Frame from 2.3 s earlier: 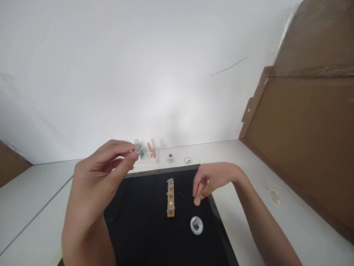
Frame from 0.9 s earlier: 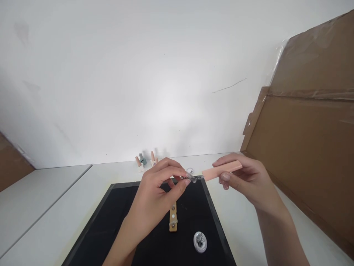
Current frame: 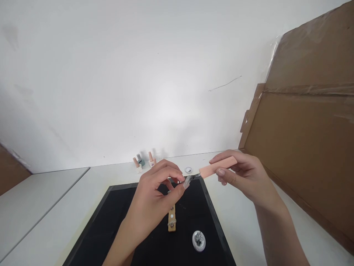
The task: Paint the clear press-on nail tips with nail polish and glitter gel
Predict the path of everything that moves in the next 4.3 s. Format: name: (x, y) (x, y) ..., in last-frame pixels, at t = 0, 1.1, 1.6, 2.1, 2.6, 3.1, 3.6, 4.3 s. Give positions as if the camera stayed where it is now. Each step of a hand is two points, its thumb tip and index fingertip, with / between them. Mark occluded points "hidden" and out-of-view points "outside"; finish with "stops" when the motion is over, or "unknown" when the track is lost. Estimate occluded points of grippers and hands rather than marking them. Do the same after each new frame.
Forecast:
clear press-on nail tip on small metal holder: (187, 182) (192, 191) (194, 188) (193, 189) (190, 187) (191, 188) (188, 184) (189, 181)
nail polish brush with long peach handle: (216, 168) (217, 169) (215, 177) (217, 171) (222, 170) (219, 172) (219, 174) (221, 177)
left hand: (181, 183)/(185, 186) (182, 187)/(188, 191) (182, 182)/(191, 189) (184, 183)/(191, 189) (181, 184)/(189, 188) (192, 192)/(189, 194) (187, 187)/(186, 189) (190, 184)/(185, 187)
right hand: (211, 168)/(210, 168) (213, 162)/(219, 180) (208, 170)/(216, 188) (210, 165)/(213, 182) (218, 165)/(222, 180) (222, 175)/(213, 166) (218, 181)/(210, 171) (220, 185)/(212, 181)

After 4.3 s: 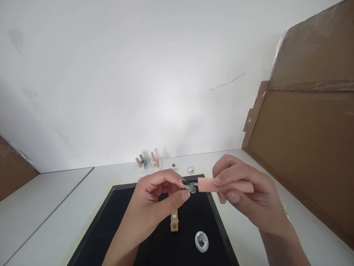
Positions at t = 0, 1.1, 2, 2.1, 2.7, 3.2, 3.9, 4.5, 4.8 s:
clear press-on nail tip on small metal holder: (189, 188) (191, 186) (191, 180) (191, 180) (189, 180) (187, 181) (187, 181) (189, 181) (189, 183)
left hand: (190, 191)/(185, 194) (187, 189)/(188, 192) (185, 184)/(187, 185) (185, 184)/(187, 185) (185, 183)/(186, 184) (183, 183)/(186, 185) (183, 182)/(185, 184) (185, 186)/(187, 188) (184, 186)/(188, 188)
right hand: (222, 194)/(213, 190) (217, 186)/(209, 185) (225, 189)/(210, 191) (226, 190)/(210, 191) (223, 189)/(209, 188) (220, 189)/(212, 190) (215, 193)/(208, 186) (218, 191)/(209, 185) (220, 191)/(210, 185)

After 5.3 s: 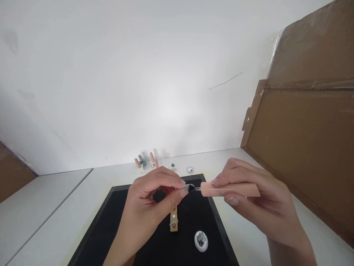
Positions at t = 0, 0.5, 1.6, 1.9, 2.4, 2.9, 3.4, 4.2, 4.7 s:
right hand: (220, 196)/(212, 189) (220, 192)/(213, 187) (224, 206)/(212, 190) (224, 206)/(211, 190) (220, 201)/(210, 185) (219, 194)/(212, 187) stops

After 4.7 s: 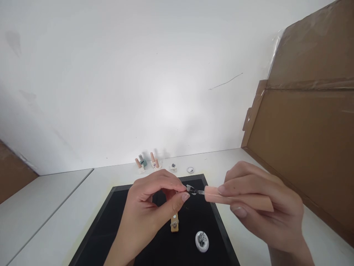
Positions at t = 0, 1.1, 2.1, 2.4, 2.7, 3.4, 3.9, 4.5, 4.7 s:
clear press-on nail tip on small metal holder: (191, 189) (194, 209) (196, 212) (198, 207) (197, 210) (198, 208) (201, 213) (204, 211) (201, 213)
nail polish brush with long peach handle: (234, 198) (237, 194) (239, 198) (242, 207) (240, 198) (243, 205) (238, 198) (238, 203) (237, 194)
left hand: (184, 191)/(188, 194) (183, 198)/(192, 209) (176, 201)/(192, 217) (181, 199)/(194, 213) (180, 201)/(195, 216) (180, 198)/(193, 213) (184, 204)/(196, 219) stops
right hand: (225, 201)/(219, 196) (227, 193)/(223, 194) (235, 200)/(226, 200) (244, 211)/(228, 212) (233, 202)/(228, 199) (240, 208)/(232, 207) (229, 199)/(226, 199) (230, 206)/(226, 208) (228, 194)/(227, 197)

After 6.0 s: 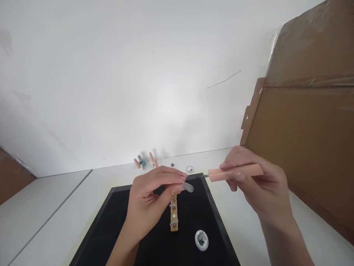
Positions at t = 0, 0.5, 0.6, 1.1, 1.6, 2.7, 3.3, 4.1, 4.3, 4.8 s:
clear press-on nail tip on small metal holder: (188, 187) (185, 180) (185, 178) (189, 174) (190, 175) (187, 173) (193, 176) (190, 180) stops
nail polish brush with long peach handle: (232, 173) (229, 177) (230, 177) (229, 181) (228, 175) (230, 180) (229, 179) (232, 177) (227, 178) (228, 176)
right hand: (230, 171)/(222, 174) (229, 184)/(216, 175) (230, 183)/(216, 175) (226, 184)/(216, 183) (226, 188)/(215, 174) (219, 182)/(217, 184) (222, 183)/(217, 183) (227, 184)/(218, 178) (219, 183)/(216, 183) (225, 187)/(218, 178)

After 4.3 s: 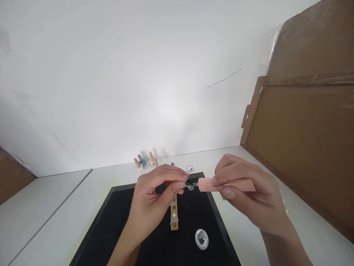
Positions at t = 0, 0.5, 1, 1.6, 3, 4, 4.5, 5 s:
clear press-on nail tip on small metal holder: (189, 184) (188, 186) (186, 184) (178, 180) (187, 194) (191, 193) (194, 193) (195, 187)
nail polish brush with long peach handle: (223, 185) (224, 184) (230, 187) (228, 185) (228, 178) (230, 181) (226, 180) (228, 187)
left hand: (182, 181)/(190, 185) (181, 181)/(190, 185) (180, 179)/(188, 183) (175, 177)/(184, 179) (182, 188)/(191, 195) (186, 188)/(195, 197) (187, 189)/(197, 198) (187, 186)/(196, 191)
right hand: (215, 190)/(212, 190) (221, 194)/(214, 185) (220, 186)/(219, 194) (233, 203)/(216, 184) (220, 183)/(219, 187) (221, 187)/(221, 192) (215, 186)/(217, 192) (214, 192)/(219, 193)

